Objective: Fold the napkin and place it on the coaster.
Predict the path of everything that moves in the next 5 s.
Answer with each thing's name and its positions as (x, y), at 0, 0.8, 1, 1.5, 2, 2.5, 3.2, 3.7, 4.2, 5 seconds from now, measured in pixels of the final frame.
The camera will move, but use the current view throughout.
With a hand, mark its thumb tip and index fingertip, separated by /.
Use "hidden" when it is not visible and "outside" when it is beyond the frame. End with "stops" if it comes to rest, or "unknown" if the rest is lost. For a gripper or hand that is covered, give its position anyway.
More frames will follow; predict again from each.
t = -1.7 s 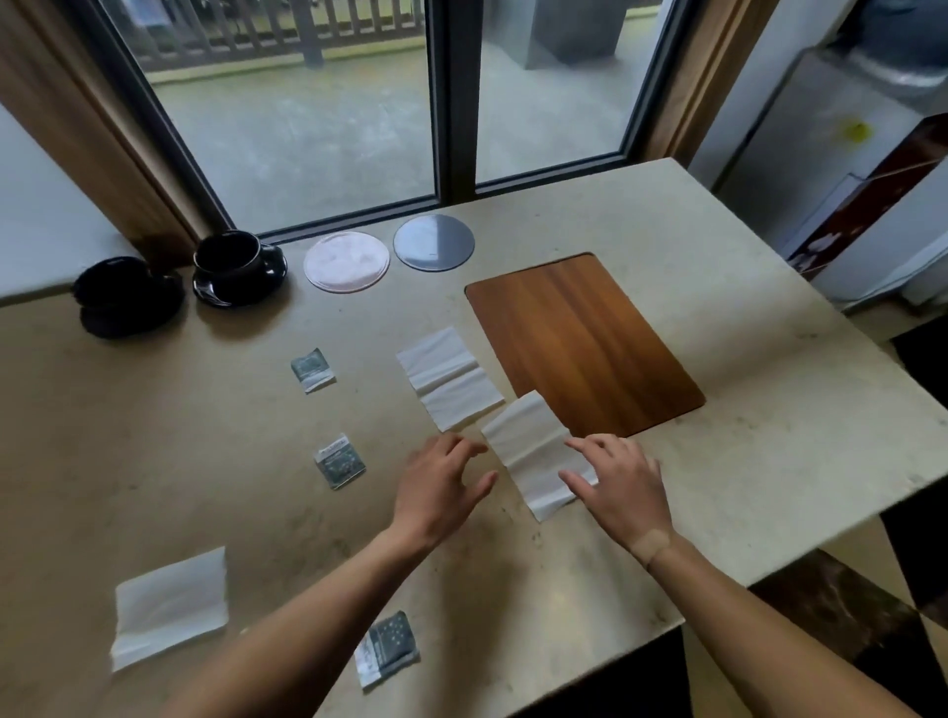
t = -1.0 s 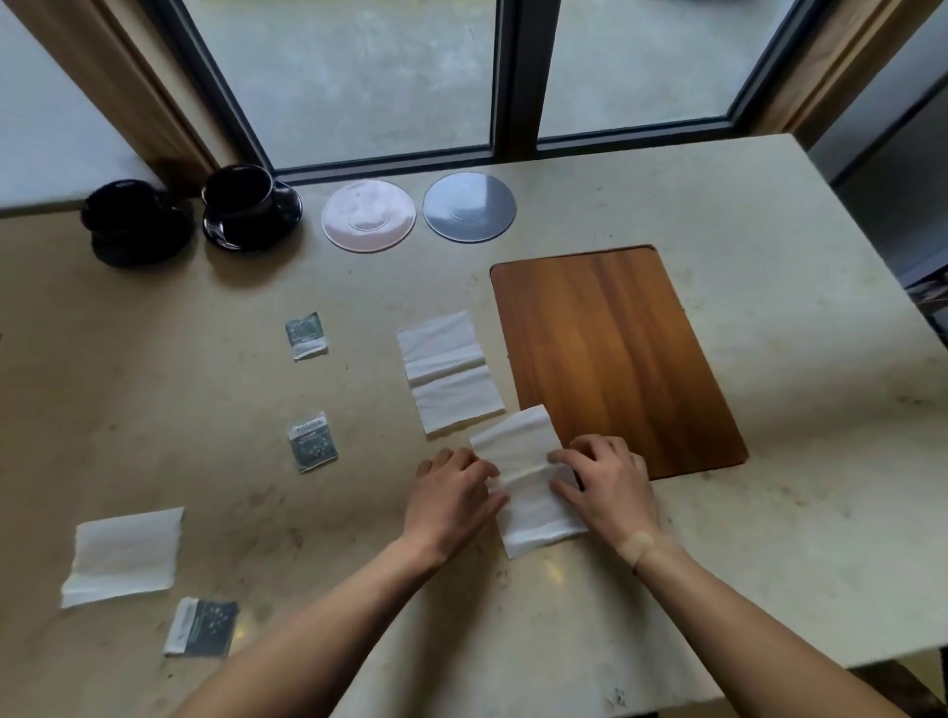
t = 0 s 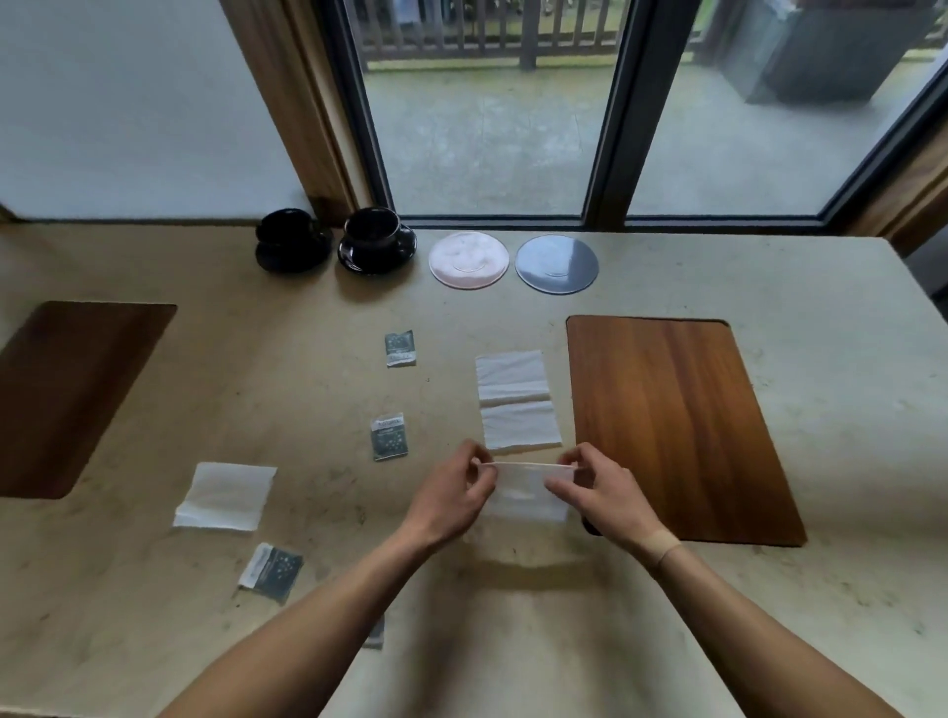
white paper napkin: (527, 490) (306, 469) (262, 480) (237, 496) (243, 497) (238, 496) (225, 496) stops
white paper napkin: (517, 400) (517, 400) (517, 400) (517, 400) (517, 400) (517, 400) (517, 400) (517, 400) (511, 396) (466, 411)
left hand: (495, 465)/(491, 464) (265, 459)/(263, 464) (221, 469)/(219, 471) (199, 480)/(197, 476) (202, 475)/(195, 472) (212, 458)/(204, 450) (395, 421)/(394, 411) (471, 406)/(472, 396) (487, 403)/(483, 399) (432, 386)/(431, 387)
right hand: (542, 480)/(555, 468) (328, 461)/(337, 461) (280, 475)/(289, 467) (248, 488)/(262, 475) (250, 492)/(270, 465) (262, 468)/(282, 448) (460, 431)/(473, 421) (532, 404)/(536, 391) (534, 393)/(537, 392) (486, 395)/(493, 397)

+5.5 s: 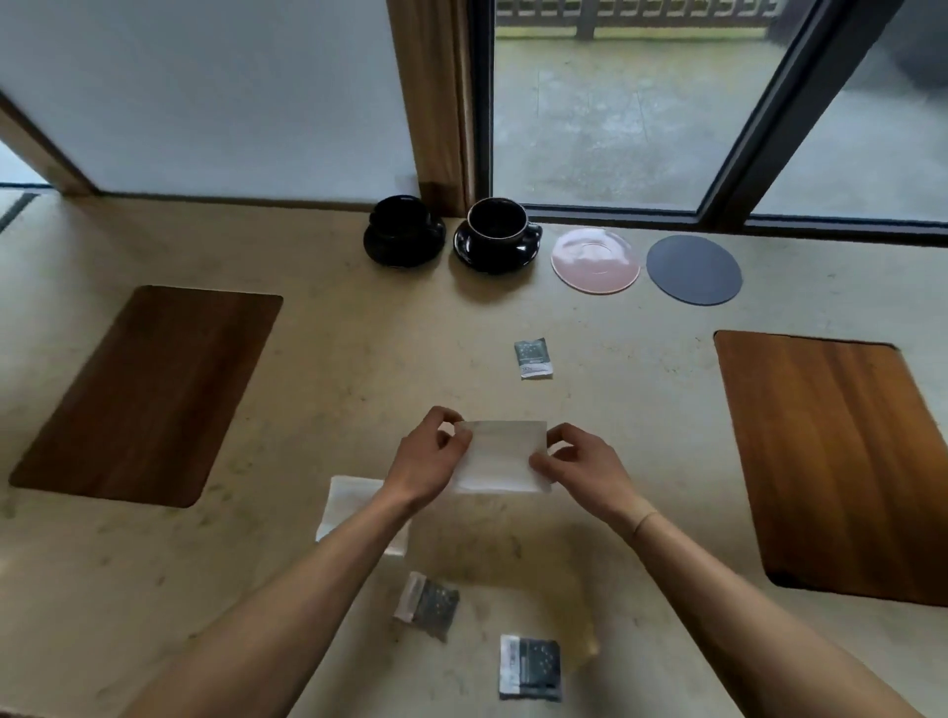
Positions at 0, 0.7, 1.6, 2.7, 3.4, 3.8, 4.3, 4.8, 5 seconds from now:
white paper napkin: (501, 456) (366, 510) (369, 516) (369, 521) (481, 453) (580, 366) (594, 288) (601, 261) (603, 260)
left hand: (464, 428)/(459, 424) (338, 496)/(342, 470) (344, 500)/(342, 464) (345, 491)/(341, 478) (457, 426)/(450, 419) (547, 341)/(540, 327) (568, 269)/(559, 260) (575, 241)/(573, 236) (573, 238)/(572, 237)
right hand: (528, 457)/(533, 453) (390, 514)/(404, 488) (384, 525)/(414, 488) (393, 506)/(399, 493) (520, 435)/(528, 429) (623, 349)/(630, 344) (628, 278)/(633, 272) (629, 246)/(633, 243) (628, 246)/(634, 245)

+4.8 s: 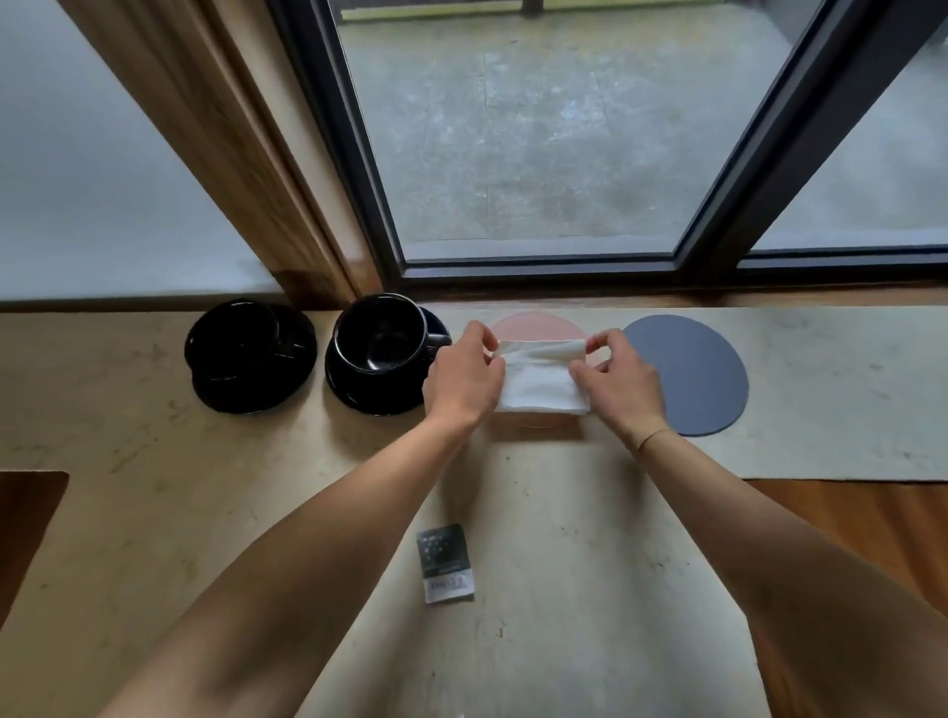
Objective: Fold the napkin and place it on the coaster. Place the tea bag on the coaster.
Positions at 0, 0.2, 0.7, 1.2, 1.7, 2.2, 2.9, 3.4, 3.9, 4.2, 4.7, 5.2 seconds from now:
green and white tea bag: outside outside outside outside outside outside outside outside outside outside outside (344, 693)
left hand: (496, 354)/(493, 346) (495, 345)/(494, 341) (502, 344)/(496, 344) (492, 359)/(487, 349) (420, 517)/(414, 492) outside outside outside outside outside outside (341, 700)/(348, 668)
right hand: (576, 355)/(584, 348) (577, 349)/(585, 343) (577, 343)/(593, 338) (575, 362)/(590, 343) (531, 531)/(551, 495) outside outside outside outside outside outside outside

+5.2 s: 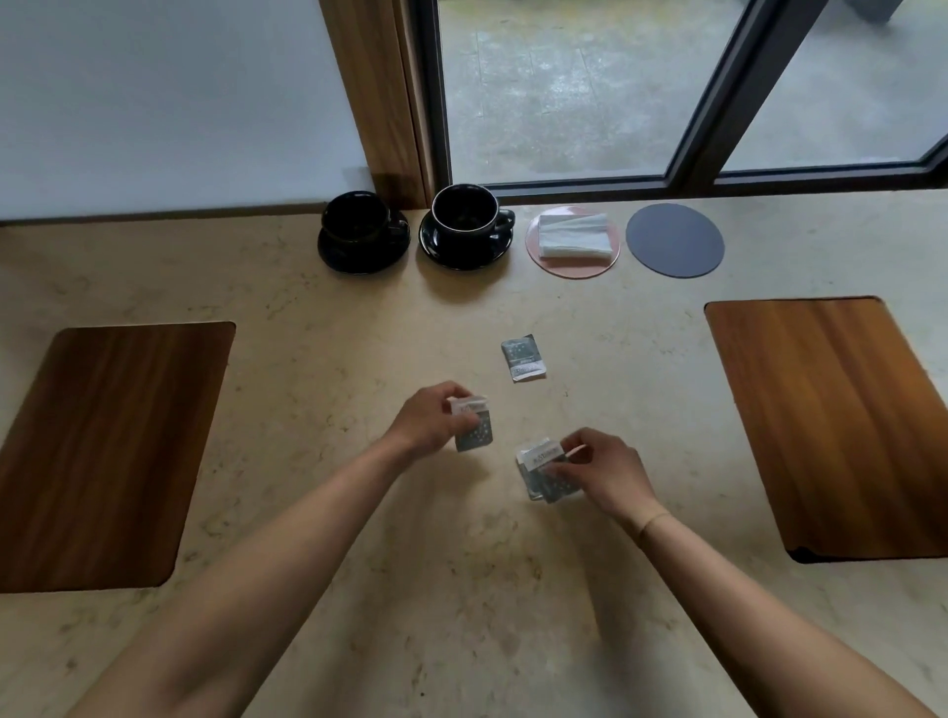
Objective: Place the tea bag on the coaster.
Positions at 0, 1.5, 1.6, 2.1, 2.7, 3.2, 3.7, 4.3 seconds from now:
green and white tea bag: (471, 422) (521, 364) (521, 363) (502, 368) (495, 385) (582, 395) (713, 336) (678, 242)
green and white tea bag: (550, 468) (535, 464) (534, 464) (531, 462) (547, 471) (675, 424) (843, 346) (756, 252)
green and white tea bag: (523, 358) (529, 371) (528, 369) (507, 369) (499, 378) (582, 385) (708, 326) hidden
green and white tea bag: (530, 477) (530, 477) (530, 477) (533, 485) (540, 483) (674, 429) (853, 347) hidden
left hand: (474, 416)/(474, 403) (513, 346)/(527, 350) (512, 343)/(526, 349) (503, 365)/(513, 350) (498, 387)/(494, 380) (591, 391)/(583, 379) (710, 332)/(698, 319) (684, 239)/(665, 237)
right hand: (546, 469)/(556, 456) (536, 456)/(551, 436) (537, 458)/(552, 437) (547, 464)/(557, 446) (533, 470)/(556, 456) (683, 418)/(685, 409) (848, 341)/(847, 331) (760, 245)/(763, 240)

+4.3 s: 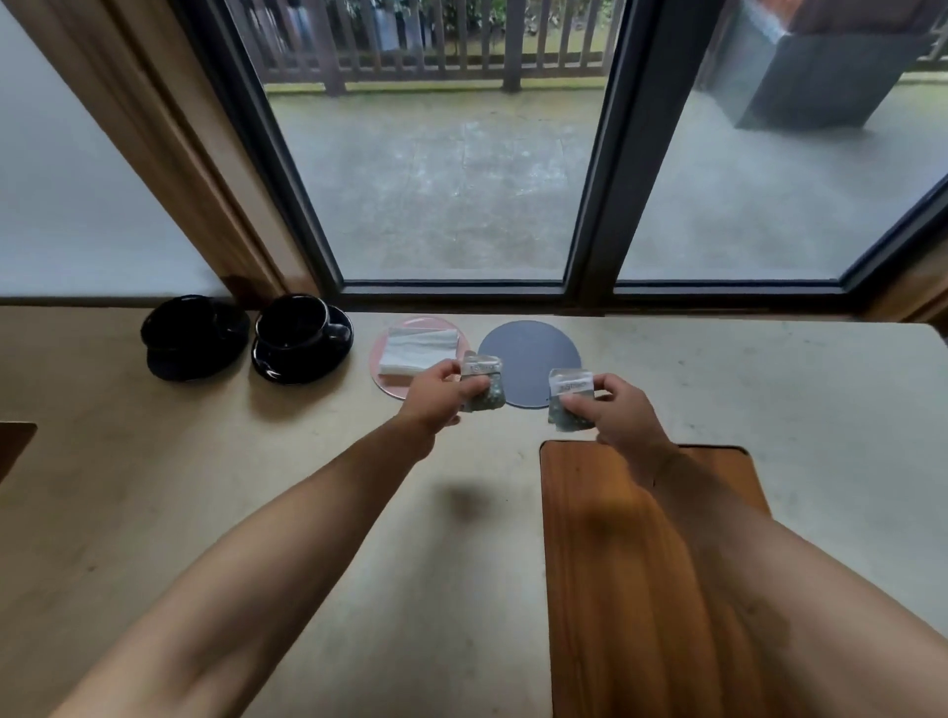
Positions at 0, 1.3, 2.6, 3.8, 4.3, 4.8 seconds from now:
green and white tea bag: (481, 383) (509, 360) (504, 360) (509, 358) hidden hidden
green and white tea bag: (570, 400) (551, 364) stops
left hand: (488, 380)/(479, 373) (510, 351)/(490, 342) (488, 374)/(486, 366) (525, 375)/(520, 325) (555, 387)/(544, 338) (548, 379)/(542, 340)
right hand: (566, 396)/(575, 388) (546, 359)/(575, 348) (524, 385)/(519, 370) (569, 359)/(565, 346) (565, 376)/(574, 362) (560, 377)/(572, 365)

